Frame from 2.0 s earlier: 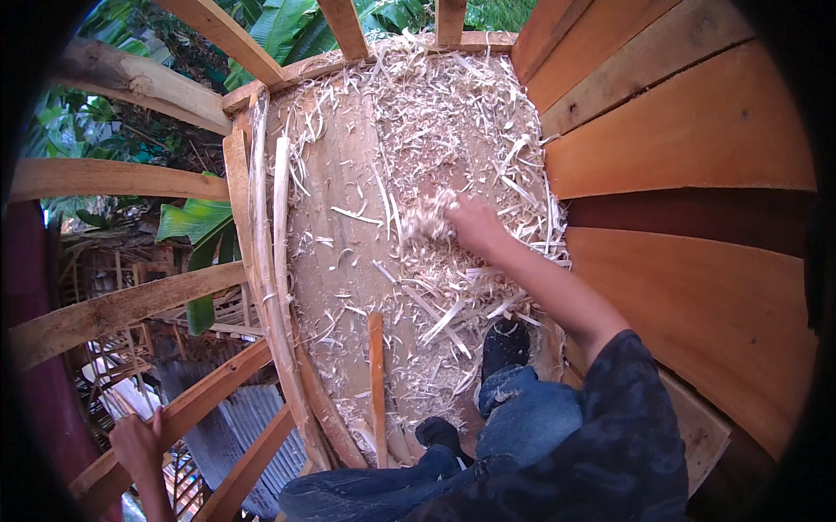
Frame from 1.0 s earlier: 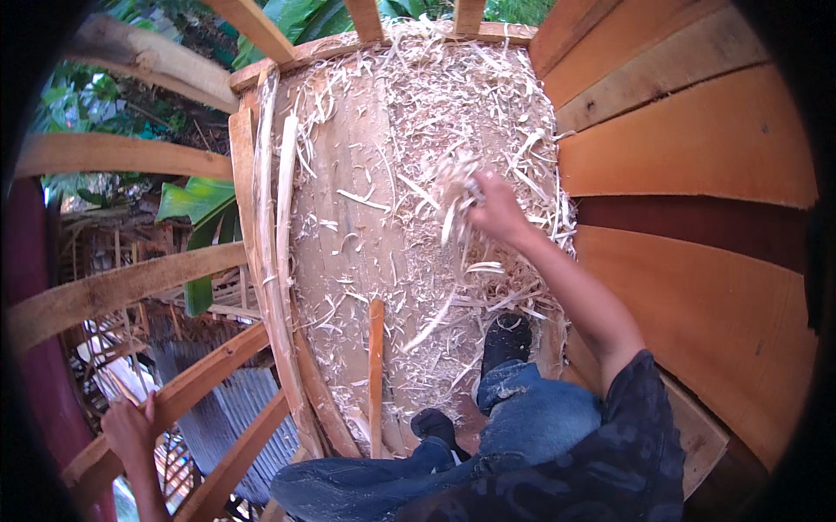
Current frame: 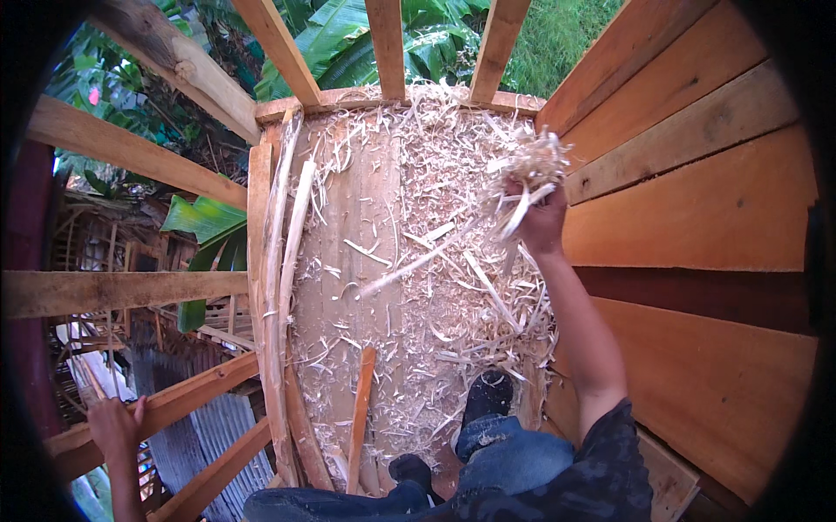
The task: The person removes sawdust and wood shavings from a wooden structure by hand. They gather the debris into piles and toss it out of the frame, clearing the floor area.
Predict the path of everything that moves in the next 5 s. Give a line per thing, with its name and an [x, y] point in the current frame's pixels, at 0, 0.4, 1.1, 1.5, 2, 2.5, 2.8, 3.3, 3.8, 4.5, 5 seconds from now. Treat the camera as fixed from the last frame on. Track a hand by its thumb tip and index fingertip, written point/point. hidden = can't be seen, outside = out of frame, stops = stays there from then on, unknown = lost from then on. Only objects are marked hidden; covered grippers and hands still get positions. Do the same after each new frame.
bunch of wood shavings: [533, 167] [455, 45] [450, 19] outside hidden hidden hidden hidden hidden hidden hidden
bunch of wood shavings: hidden hidden hidden hidden [495, 326] [494, 324] [490, 329] [490, 329] [490, 329] [471, 313] [429, 281]
left hand: [138, 399]/[115, 414] [141, 408]/[120, 424] [143, 411]/[127, 423] [144, 424]/[126, 438] [136, 409]/[116, 422] [132, 396]/[110, 410] [133, 394]/[110, 409] [133, 394]/[110, 409] [130, 391]/[109, 409] [130, 393]/[108, 412] [145, 393]/[123, 415]
right hand: [511, 183]/[525, 165] [456, 64]/[456, 47] [451, 25]/[470, 6] [435, 22]/[428, 4] [452, 281]/[460, 228] [451, 341]/[455, 304] [506, 264]/[519, 225] [528, 274]/[535, 247] [529, 272]/[530, 256] [490, 349]/[483, 320] [462, 321]/[454, 277]

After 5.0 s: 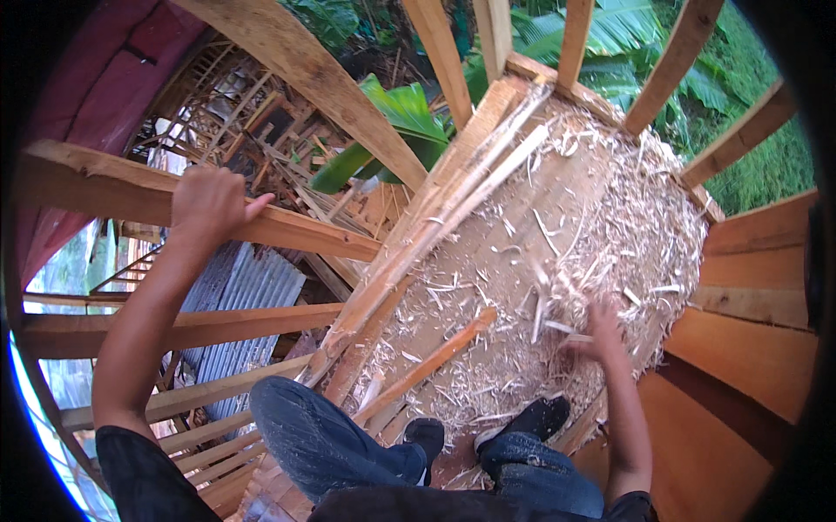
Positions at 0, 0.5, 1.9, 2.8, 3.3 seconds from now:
bunch of wood shavings: [575, 290] [581, 283] [704, 100] [697, 76] hidden
left hand: [267, 199]/[218, 203] [269, 195]/[225, 199] [230, 216]/[198, 214] [211, 254]/[210, 229] [217, 224]/[188, 220]
right hand: [572, 340]/[591, 301] [581, 327]/[590, 298] [687, 99]/[689, 106] [713, 45]/[714, 60] [642, 201]/[657, 186]

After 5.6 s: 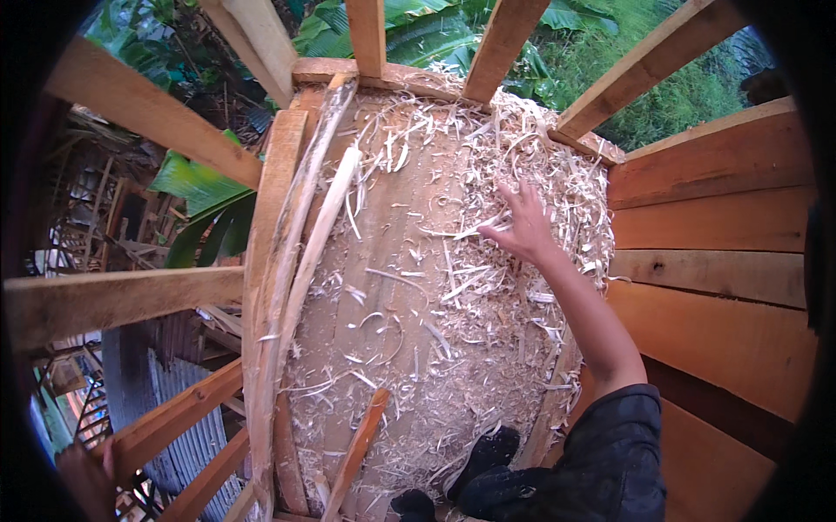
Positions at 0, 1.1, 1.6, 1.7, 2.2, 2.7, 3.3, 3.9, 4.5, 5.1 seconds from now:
left hand: [93, 441]/[77, 449] [112, 422]/[91, 435] [111, 431]/[83, 438] [109, 433]/[83, 440] [107, 419]/[80, 426] [352, 190]/[292, 181] [542, 212]/[517, 168] [526, 201]/[508, 156] [394, 168]/[363, 133] [170, 401]/[138, 376]
right hand: [483, 229]/[503, 182] [529, 330]/[539, 288] [504, 381]/[533, 327] [504, 376]/[530, 325] [518, 353]/[528, 327] [535, 448]/[544, 440] [537, 425]/[538, 425] outside outside [641, 436]/[662, 406]

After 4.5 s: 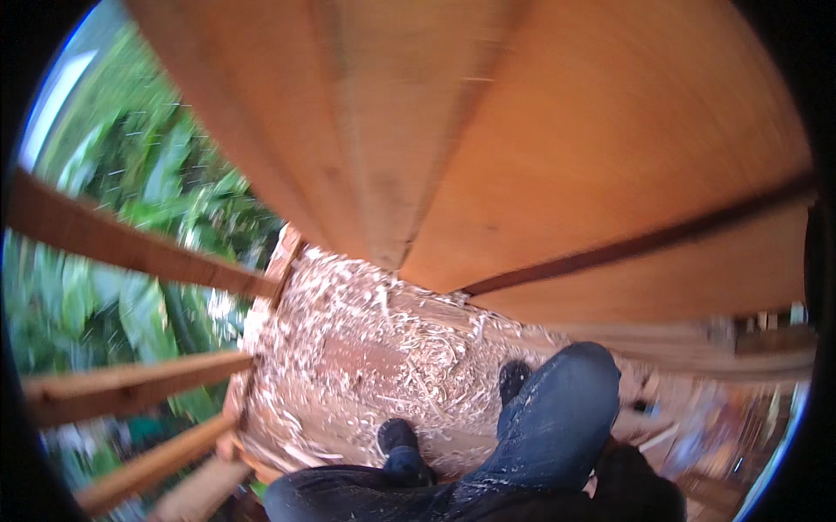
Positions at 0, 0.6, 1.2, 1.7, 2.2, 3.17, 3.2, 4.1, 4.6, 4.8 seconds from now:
bunch of wood shavings: hidden hidden hidden hidden [415, 384] [402, 369] [403, 371] [358, 366] [318, 347] [318, 348]
left hand: [302, 448]/[280, 453] outside outside outside outside outside outside outside outside outside
right hand: [597, 396]/[596, 396] [503, 372]/[488, 344] [288, 351]/[259, 325] [335, 354]/[324, 354] [340, 336]/[320, 300] [442, 376]/[433, 384] [440, 377]/[429, 386] [368, 368]/[356, 374] [328, 342]/[308, 346] [324, 339]/[310, 344]

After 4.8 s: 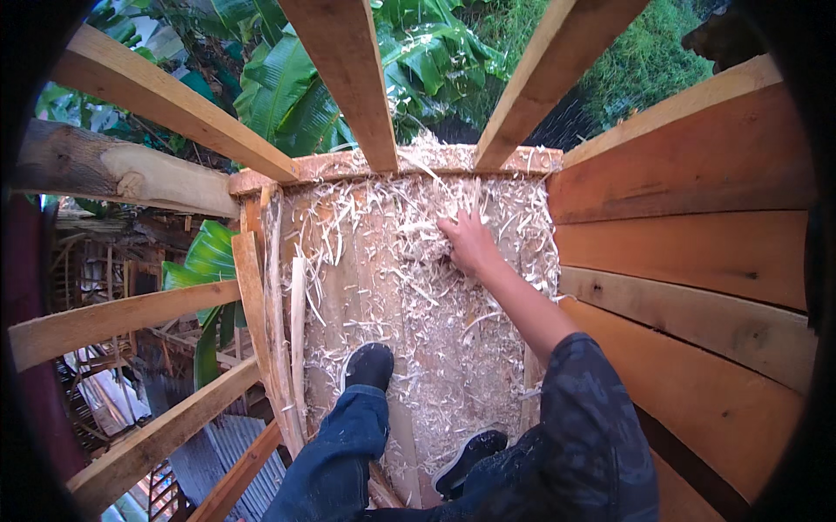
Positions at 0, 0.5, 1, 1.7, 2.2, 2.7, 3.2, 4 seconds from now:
bunch of wood shavings: [441, 238] [436, 89] [417, 98] hidden hidden hidden hidden hidden
bunch of wood shavings: hidden hidden [337, 223] [342, 227] [413, 216] [409, 296] [448, 245] [485, 332]
right hand: [457, 240]/[443, 227] [417, 96]/[445, 85] [429, 71]/[435, 45] [360, 243]/[357, 212] [394, 230]/[398, 195] [421, 331]/[409, 278] [475, 242]/[460, 228] [491, 372]/[469, 332]

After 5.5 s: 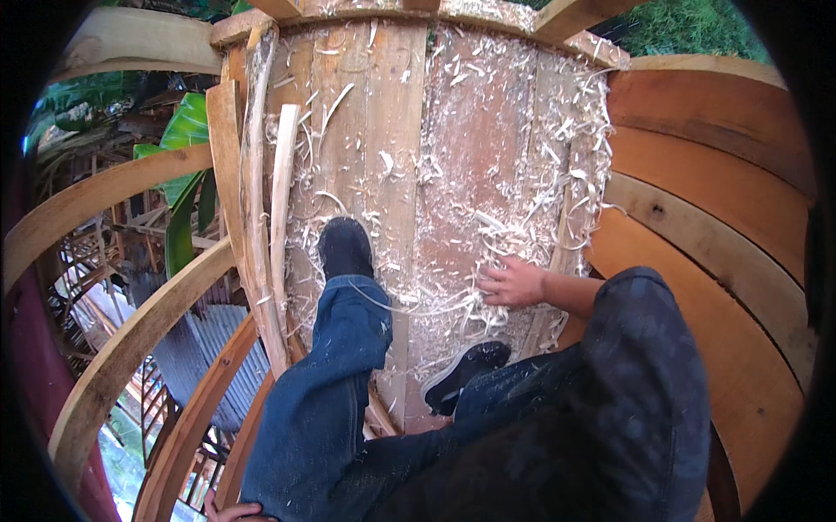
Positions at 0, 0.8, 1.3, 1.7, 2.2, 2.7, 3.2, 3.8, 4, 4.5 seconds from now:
bunch of wood shavings: [496, 281] outside outside hidden hidden hidden hidden hidden hidden hidden
left hand: outside outside/[271, 509] outside/[276, 517] outside outside outside outside outside outside outside
right hand: [500, 297]/[486, 296] outside outside [355, 154]/[346, 124] [327, 216]/[308, 183] [386, 278]/[347, 229] [418, 320]/[383, 284] [468, 317]/[453, 324] [506, 293]/[489, 291] [450, 388]/[440, 386]

